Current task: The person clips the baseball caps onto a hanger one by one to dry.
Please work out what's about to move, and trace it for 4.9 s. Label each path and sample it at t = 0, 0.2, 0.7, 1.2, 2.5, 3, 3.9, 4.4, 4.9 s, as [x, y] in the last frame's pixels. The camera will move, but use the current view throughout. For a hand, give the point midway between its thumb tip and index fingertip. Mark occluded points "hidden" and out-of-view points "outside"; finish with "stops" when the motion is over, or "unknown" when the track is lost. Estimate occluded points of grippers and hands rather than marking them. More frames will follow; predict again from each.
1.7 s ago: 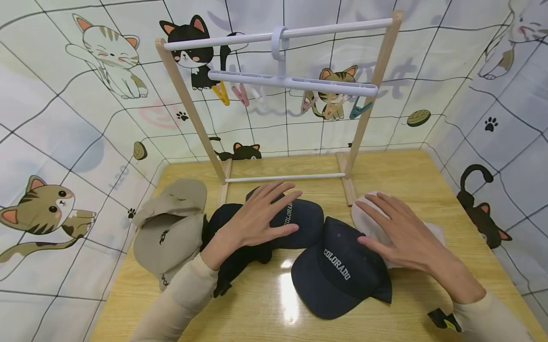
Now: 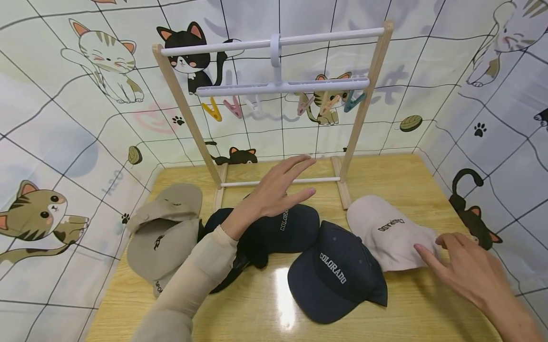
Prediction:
left hand: [319, 176] [321, 169] [327, 154] [339, 135] [344, 106] [342, 102] [356, 95] [361, 104] [367, 107]
right hand: [432, 248] [433, 258] [435, 264] [423, 264] [427, 245] [428, 241] [429, 224] [421, 209] [412, 192]

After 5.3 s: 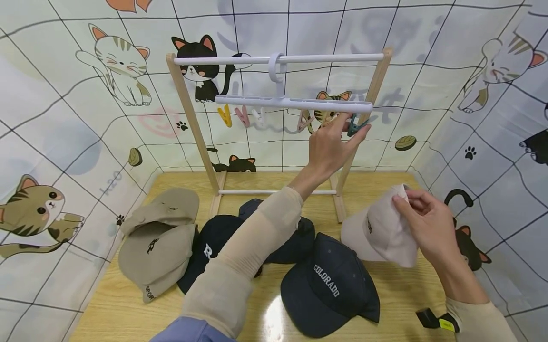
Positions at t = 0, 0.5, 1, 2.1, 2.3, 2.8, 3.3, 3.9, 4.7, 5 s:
pale pink baseball cap: [381, 228] [370, 213] [359, 204] [341, 203] [340, 203] [339, 202] [338, 197] stops
white hanger with colored clips: [289, 104] [281, 104] [273, 104] [279, 105] [279, 104] [273, 103] [267, 103] stops
left hand: [367, 122] [351, 135] [343, 135] [350, 139] [351, 138] [350, 134] [345, 133] [341, 136] stops
right hand: [399, 197] [389, 182] [368, 170] [347, 166] [347, 165] [347, 167] [345, 164] [342, 165] [338, 160] [338, 158]

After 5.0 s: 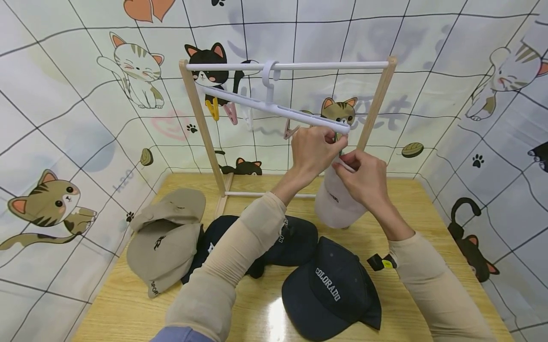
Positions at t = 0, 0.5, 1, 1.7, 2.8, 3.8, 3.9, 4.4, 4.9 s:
pale pink baseball cap: [338, 198] [336, 196] [336, 194] [335, 194] [334, 191] [329, 190] [328, 190] stops
left hand: [341, 142] [340, 142] [342, 143] [344, 144] [341, 140] [337, 151] [336, 153] [330, 167] [332, 194]

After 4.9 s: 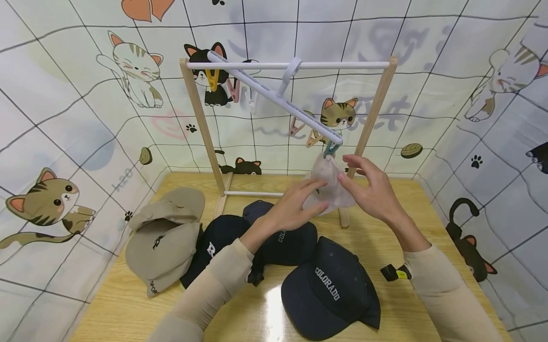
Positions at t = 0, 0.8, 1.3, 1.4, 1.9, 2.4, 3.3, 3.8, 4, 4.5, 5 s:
navy COLORADO baseball cap: [330, 288] [330, 288] [331, 289] [331, 290] [330, 291] [328, 296] [317, 296] [317, 288] [316, 283] [313, 281] [314, 277]
left hand: [331, 194] [349, 244] [354, 254] [354, 255] [355, 255] [358, 262] [345, 265] [335, 257] [331, 255] [326, 253] [323, 249]
right hand: [346, 166] [335, 163] [330, 162] [329, 162] [325, 159] [327, 157] [325, 150] [320, 144] [316, 141] [318, 135] [322, 133]

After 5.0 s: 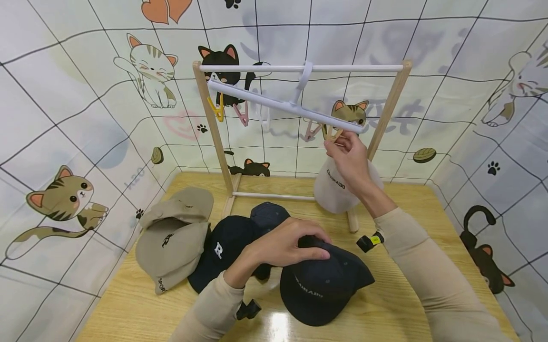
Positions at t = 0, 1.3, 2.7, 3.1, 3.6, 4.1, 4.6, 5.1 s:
navy COLORADO baseball cap: [323, 280] [324, 255] [329, 208] [329, 208] [328, 205] stops
left hand: [333, 253] [328, 234] [336, 182] [333, 175] [326, 169] [326, 167] [325, 163] [325, 160]
right hand: [333, 136] [335, 138] [339, 143] [337, 145] [335, 146] stops

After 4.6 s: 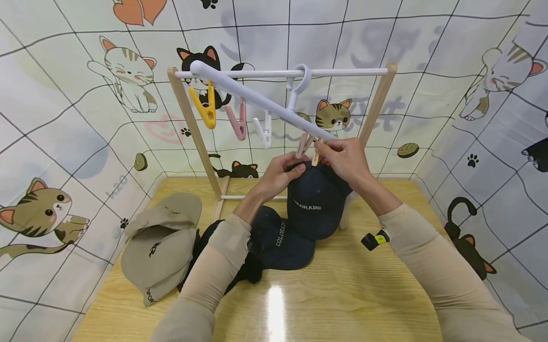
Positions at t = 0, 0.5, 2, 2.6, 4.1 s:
navy COLORADO baseball cap: [316, 200] [316, 202] [311, 198] [314, 194] [306, 190]
left hand: [311, 163] [310, 159] [310, 157] [310, 152] [258, 196]

